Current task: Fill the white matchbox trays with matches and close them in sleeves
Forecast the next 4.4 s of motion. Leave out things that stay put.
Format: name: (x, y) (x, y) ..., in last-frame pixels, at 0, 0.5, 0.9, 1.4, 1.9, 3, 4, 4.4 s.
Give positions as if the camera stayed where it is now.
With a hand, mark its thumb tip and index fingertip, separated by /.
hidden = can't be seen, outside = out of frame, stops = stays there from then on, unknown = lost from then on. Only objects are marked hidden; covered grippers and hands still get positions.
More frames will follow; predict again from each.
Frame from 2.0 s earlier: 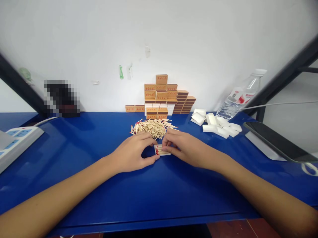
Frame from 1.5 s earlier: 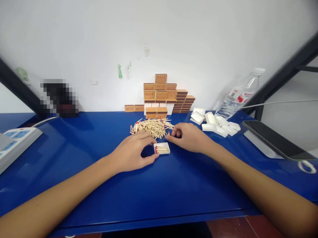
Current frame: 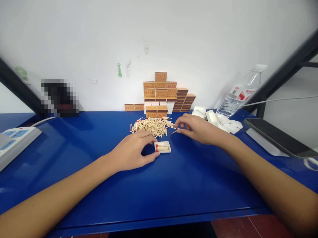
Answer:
red-tipped wooden match: (174, 132) (161, 145) hidden hidden hidden hidden hidden hidden
red-tipped wooden match: hidden hidden hidden (175, 132) (161, 144) hidden hidden hidden
right hand: (179, 128)/(178, 128) (163, 143)/(166, 146) (167, 129)/(172, 132) (179, 135)/(182, 138) (165, 144)/(168, 147) (168, 131)/(161, 133) (176, 126)/(180, 128) (175, 127)/(177, 129)

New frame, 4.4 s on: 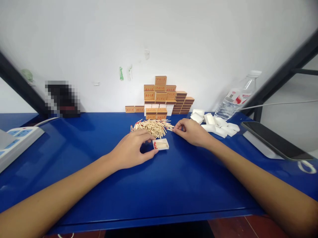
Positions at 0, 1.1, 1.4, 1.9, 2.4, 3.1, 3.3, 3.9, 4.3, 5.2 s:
red-tipped wooden match: (169, 130) (158, 141) hidden hidden hidden hidden hidden hidden hidden hidden
red-tipped wooden match: hidden hidden hidden (169, 130) (169, 131) (170, 130) (171, 131) (160, 143) (159, 145) hidden
right hand: (174, 129)/(176, 131) (159, 141)/(161, 143) (175, 122)/(175, 125) (171, 130)/(172, 132) (171, 130)/(174, 132) (173, 130)/(174, 131) (174, 129)/(176, 132) (164, 140)/(165, 141) (163, 144)/(164, 146) (174, 124)/(175, 126)

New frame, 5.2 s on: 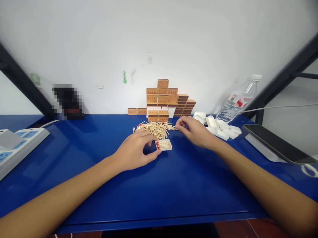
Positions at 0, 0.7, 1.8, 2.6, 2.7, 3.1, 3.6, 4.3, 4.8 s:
red-tipped wooden match: (173, 126) (162, 144) hidden hidden hidden hidden hidden hidden hidden
red-tipped wooden match: hidden hidden (172, 130) (163, 146) (163, 146) (164, 145) (163, 147) (163, 143) (162, 146)
right hand: (177, 126)/(177, 128) (162, 143)/(164, 144) (175, 129)/(177, 131) (166, 144)/(168, 147) (166, 145)/(168, 147) (168, 142)/(169, 144) (166, 147)/(167, 149) (164, 140)/(165, 141) (167, 144)/(166, 146)

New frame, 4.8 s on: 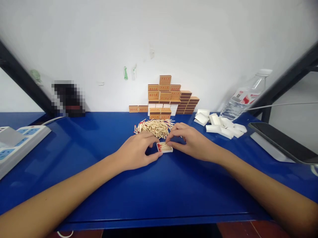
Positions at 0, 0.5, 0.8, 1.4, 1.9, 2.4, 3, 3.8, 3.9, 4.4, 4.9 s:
red-tipped wooden match: hidden hidden hidden (175, 129) (173, 129) (171, 129) (170, 131) (172, 131) (173, 132) (173, 136) (165, 143)
right hand: (169, 143)/(168, 144) (166, 144)/(167, 146) (175, 130)/(176, 133) (179, 130)/(182, 133) (178, 127)/(179, 129) (174, 129)/(177, 132) (170, 129)/(176, 135) (173, 132)/(178, 133) (175, 132)/(179, 134) (174, 134)/(178, 139) (167, 142)/(169, 145)

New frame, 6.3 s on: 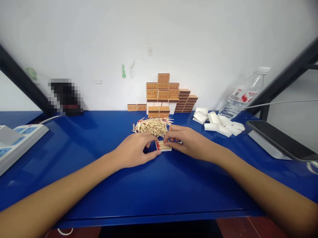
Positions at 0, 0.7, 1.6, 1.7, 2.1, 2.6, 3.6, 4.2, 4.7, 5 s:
right hand: (166, 143)/(166, 145) (166, 143)/(168, 148) (170, 139)/(168, 142) (175, 136)/(175, 137) (181, 143)/(183, 144) (176, 143)/(179, 143) (168, 136)/(170, 139) (165, 143)/(168, 145) (169, 134)/(169, 134) (170, 134)/(172, 137)

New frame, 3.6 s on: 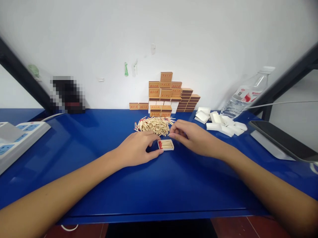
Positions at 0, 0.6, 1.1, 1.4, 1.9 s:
right hand: (170, 136)/(172, 138) (168, 143)/(171, 144) (171, 133)/(171, 133) (172, 133)/(174, 137) (173, 130)/(168, 131)

